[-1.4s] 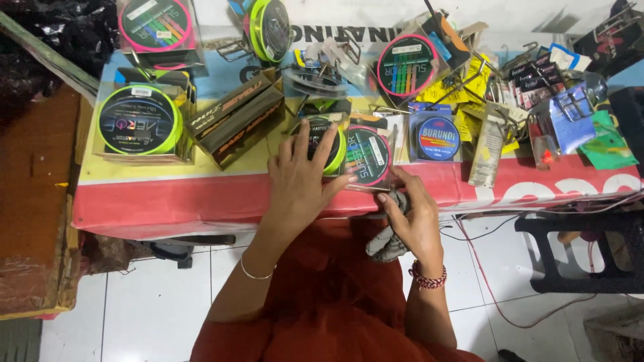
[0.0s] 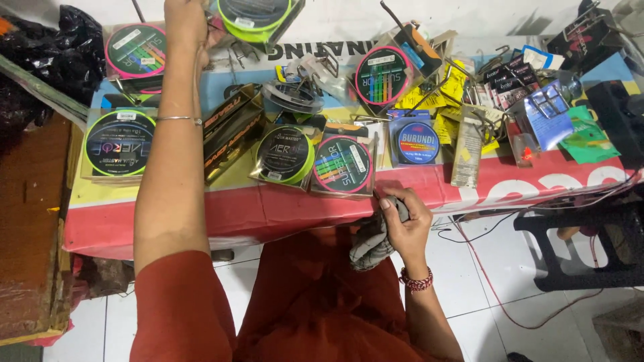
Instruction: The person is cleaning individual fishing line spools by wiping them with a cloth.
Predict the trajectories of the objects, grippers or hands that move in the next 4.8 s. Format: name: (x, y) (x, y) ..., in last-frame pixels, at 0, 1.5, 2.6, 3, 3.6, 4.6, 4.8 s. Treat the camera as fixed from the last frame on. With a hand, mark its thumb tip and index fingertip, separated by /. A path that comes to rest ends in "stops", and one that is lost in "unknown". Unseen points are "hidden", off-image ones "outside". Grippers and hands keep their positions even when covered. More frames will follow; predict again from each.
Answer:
boxed neon yellow fishing line spool: (254, 12) (354, 196) (339, 245) (352, 252) (344, 254) (367, 39) (360, 19)
grey cloth: (374, 239) (441, 209) (379, 252) (394, 216) (367, 214) (364, 89) (365, 46)
left hand: outside (356, 206)/(354, 178) (344, 253)/(347, 209) (356, 257)/(362, 213) (351, 258)/(356, 208) (339, 49)/(331, 4) (315, 46)/outside
right hand: (382, 197)/(382, 190) (496, 180)/(510, 175) (383, 232)/(365, 225) (380, 234)/(366, 220) (375, 229)/(353, 221) (357, 107)/(361, 83) (379, 43)/(380, 14)

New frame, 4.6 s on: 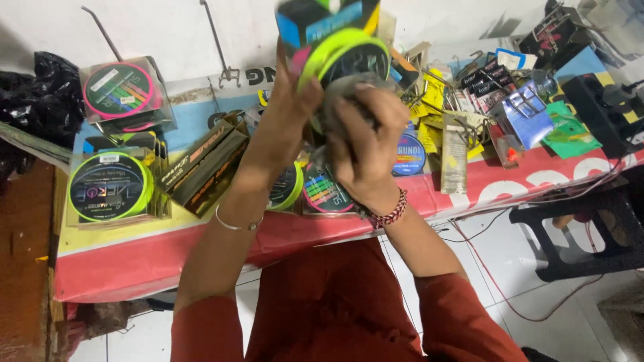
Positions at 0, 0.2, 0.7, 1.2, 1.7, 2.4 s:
boxed neon yellow fishing line spool: (342, 62) (334, 41) (303, 24) (308, 27) (306, 30) (320, 25)
grey cloth: (344, 111) (341, 70) (325, 43) (328, 44) (325, 45) (317, 60)
left hand: (314, 78)/(304, 29) (293, 70)/(270, 15) outside (258, 14)/(291, 26) (246, 18)/(278, 42) (252, 16)/outside
right hand: (339, 128)/(340, 105) (354, 65)/(351, 39) (357, 8)/outside (353, 18)/outside (351, 14)/outside (340, 34)/(349, 5)

